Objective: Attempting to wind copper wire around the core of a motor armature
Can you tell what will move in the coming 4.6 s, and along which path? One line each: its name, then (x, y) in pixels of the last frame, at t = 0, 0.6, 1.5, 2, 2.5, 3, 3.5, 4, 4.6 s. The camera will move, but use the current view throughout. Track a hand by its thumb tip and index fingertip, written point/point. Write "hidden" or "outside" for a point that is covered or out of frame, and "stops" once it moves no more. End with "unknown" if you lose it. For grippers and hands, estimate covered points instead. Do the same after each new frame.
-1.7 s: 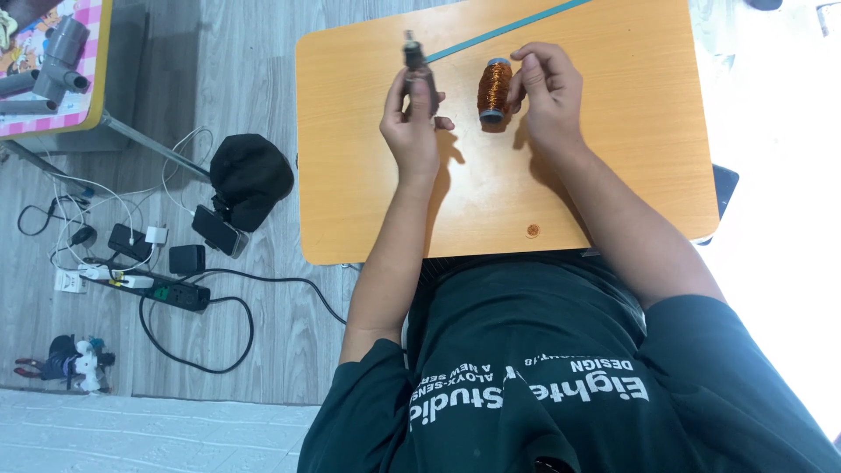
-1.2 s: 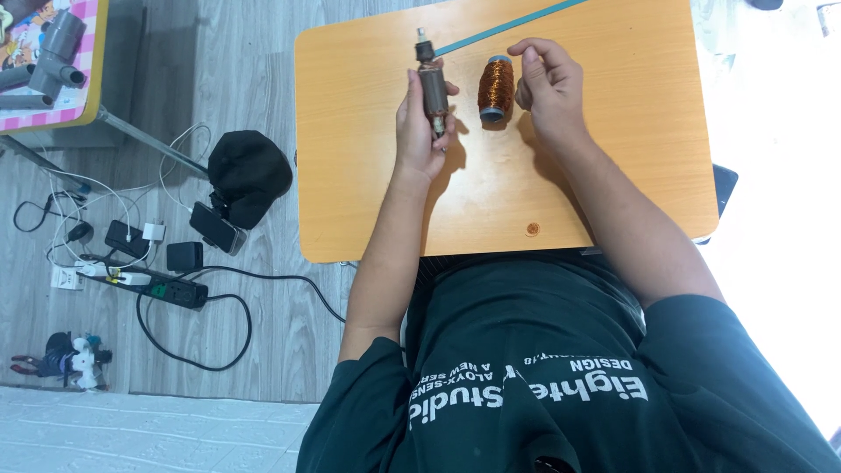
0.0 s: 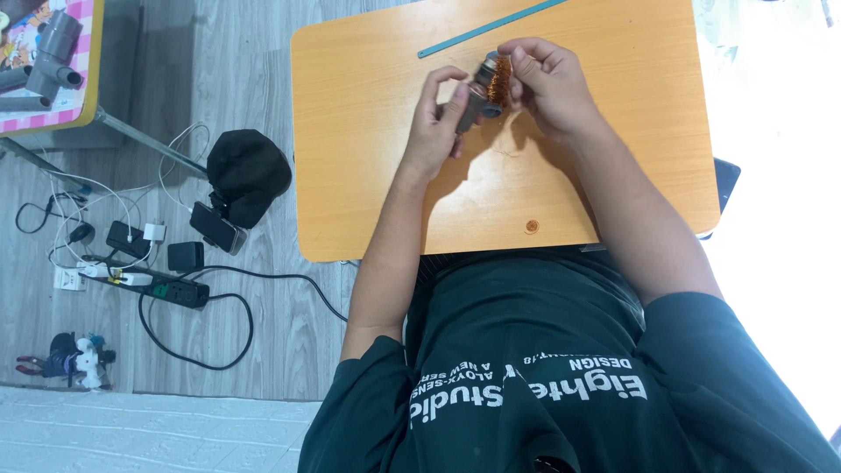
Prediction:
motor armature: (472, 102) (473, 106) (483, 113) (475, 97) (459, 92) (443, 81) (448, 82) stops
left hand: (465, 89)/(467, 80) (463, 91)/(475, 81) (481, 108)/(483, 75) (476, 107)/(473, 62) (453, 87)/(463, 69) (437, 74)/(444, 63) (446, 78)/(447, 63) (439, 79)/(434, 58) (455, 85)/(448, 66)
right hand: (512, 51)/(499, 52) (501, 66)/(501, 73) (496, 68)/(493, 79) (499, 71)/(501, 80) (483, 87)/(484, 86) (463, 130)/(468, 121) (453, 133)/(454, 124) (455, 123)/(458, 125) (475, 93)/(473, 102)

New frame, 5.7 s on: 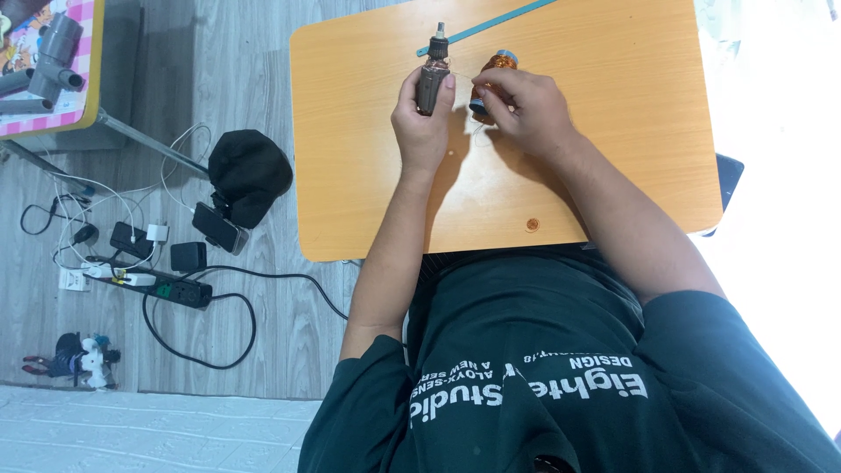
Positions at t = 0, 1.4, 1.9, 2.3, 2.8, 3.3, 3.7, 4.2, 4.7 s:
motor armature: (432, 83) (458, 92) (455, 89) (457, 91) (452, 87) (453, 87) (459, 89) (450, 86) (452, 89)
left hand: (450, 79)/(439, 70) (470, 95)/(463, 79) (468, 89)/(464, 74) (470, 90)/(473, 78) (469, 86)/(465, 79) (469, 93)/(452, 66) (472, 98)/(452, 65) (457, 78)/(465, 78) (452, 84)/(455, 76)
right hand: (482, 92)/(477, 85) (492, 86)/(479, 89) (479, 95)/(478, 84) (483, 90)/(477, 86) (479, 93)/(478, 79) (471, 104)/(474, 95) (479, 95)/(475, 91) stops

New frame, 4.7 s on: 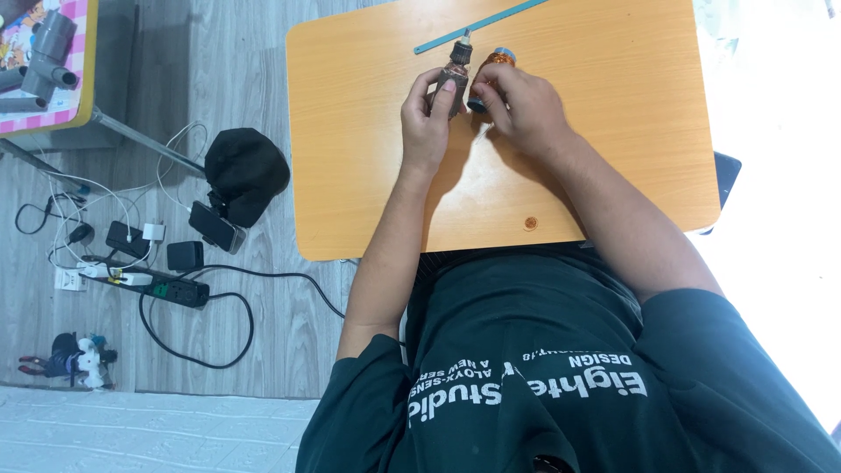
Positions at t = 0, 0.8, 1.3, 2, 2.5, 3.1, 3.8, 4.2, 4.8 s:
motor armature: (451, 87) (454, 89) (450, 86) (462, 95) (469, 110) (481, 126) (483, 128) (455, 101) (452, 96)
left hand: (451, 82)/(454, 74) (456, 82)/(467, 93) (455, 80)/(465, 90) (477, 98)/(478, 86) (495, 111)/(490, 100) (497, 138)/(484, 117) (499, 141)/(494, 116) (474, 106)/(458, 88) (469, 95)/(457, 86)
right hand: (480, 87)/(482, 87) (473, 91)/(477, 93) (475, 97)/(474, 94) (487, 87)/(474, 92) (483, 96)/(480, 94) (484, 111)/(503, 99) (494, 102)/(506, 98) (489, 90)/(487, 95) (472, 101)/(479, 96)

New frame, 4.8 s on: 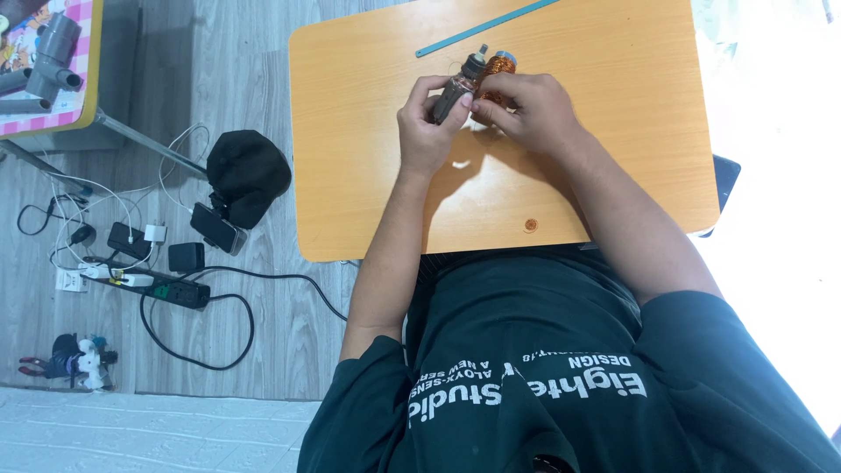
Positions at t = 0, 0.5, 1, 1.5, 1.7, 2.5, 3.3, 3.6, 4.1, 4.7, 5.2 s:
left hand: (469, 98)/(457, 89) (468, 97)/(459, 92) (463, 95)/(451, 66) (459, 89)/(455, 77) (458, 88)/(455, 78) (436, 80)/(435, 85) (455, 83)/(449, 83) (460, 88)/(453, 84) (457, 88)/(454, 83) (450, 84)/(454, 78) (442, 85)/(454, 77)
right hand: (472, 104)/(479, 99) (479, 98)/(487, 93) (481, 89)/(478, 87) (480, 90)/(478, 94) (480, 92)/(483, 99) (485, 86)/(486, 75) (483, 85)/(479, 65) (474, 96)/(477, 93) (477, 94)/(479, 90) (495, 75)/(501, 54) (522, 50)/(517, 45)

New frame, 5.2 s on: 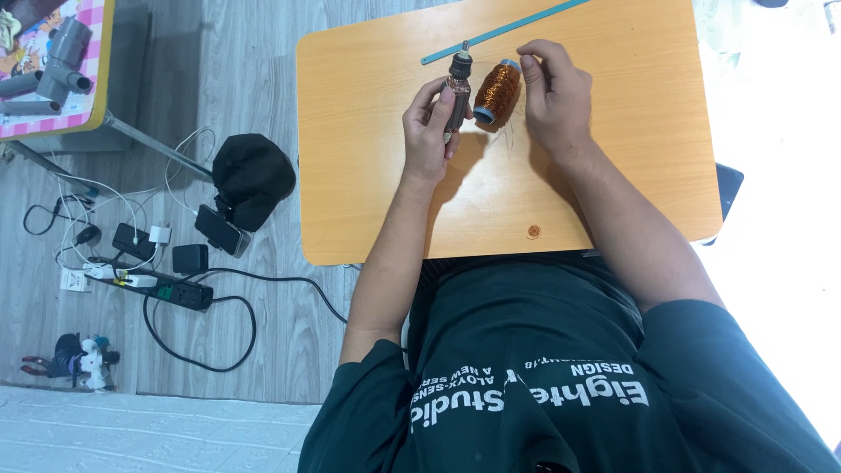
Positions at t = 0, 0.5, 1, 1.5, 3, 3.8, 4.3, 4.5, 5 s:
motor armature: (455, 101) (454, 99) (456, 100) (459, 102) (475, 109) (483, 121) (485, 133) (474, 118) (459, 105)
left hand: (448, 92)/(460, 84) (451, 92)/(457, 76) (465, 98)/(463, 82) (471, 101)/(468, 88) (490, 118)/(482, 93) (502, 138)/(499, 111) (507, 150)/(507, 126) (497, 134)/(490, 109) (477, 107)/(473, 89)
right hand: (527, 58)/(522, 53) (504, 77)/(495, 62) (480, 97)/(483, 92) (497, 94)/(501, 95) (507, 81)/(496, 52) (504, 77)/(502, 86) (480, 102)/(480, 102) (498, 89)/(492, 87) (479, 100)/(484, 91)

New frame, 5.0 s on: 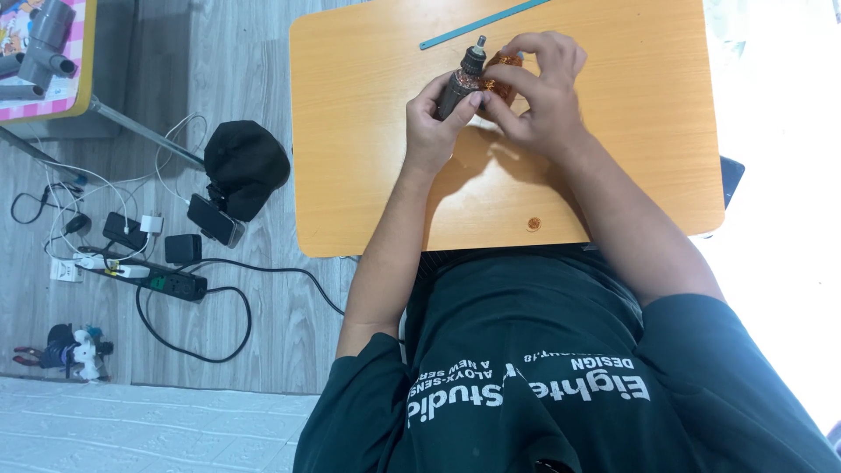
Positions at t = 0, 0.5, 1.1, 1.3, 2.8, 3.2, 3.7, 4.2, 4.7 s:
motor armature: (459, 92) (460, 91) (460, 87) (461, 88) (409, 87) (440, 81) (427, 79) (442, 83) (446, 85)
left hand: (477, 95)/(473, 76) (480, 95)/(476, 74) (466, 87)/(474, 80) (460, 85)/(475, 84) (426, 84)/(425, 74) (462, 80)/(454, 71) (446, 71)/(443, 69) (464, 78)/(452, 76) (467, 83)/(456, 76)
right hand: (480, 87)/(485, 78) (486, 80)/(475, 88) (480, 87)/(471, 82) (492, 88)/(475, 84) (453, 106)/(450, 108) (486, 85)/(485, 95) (485, 84)/(477, 88) (498, 90)/(484, 101) (528, 76)/(496, 80)

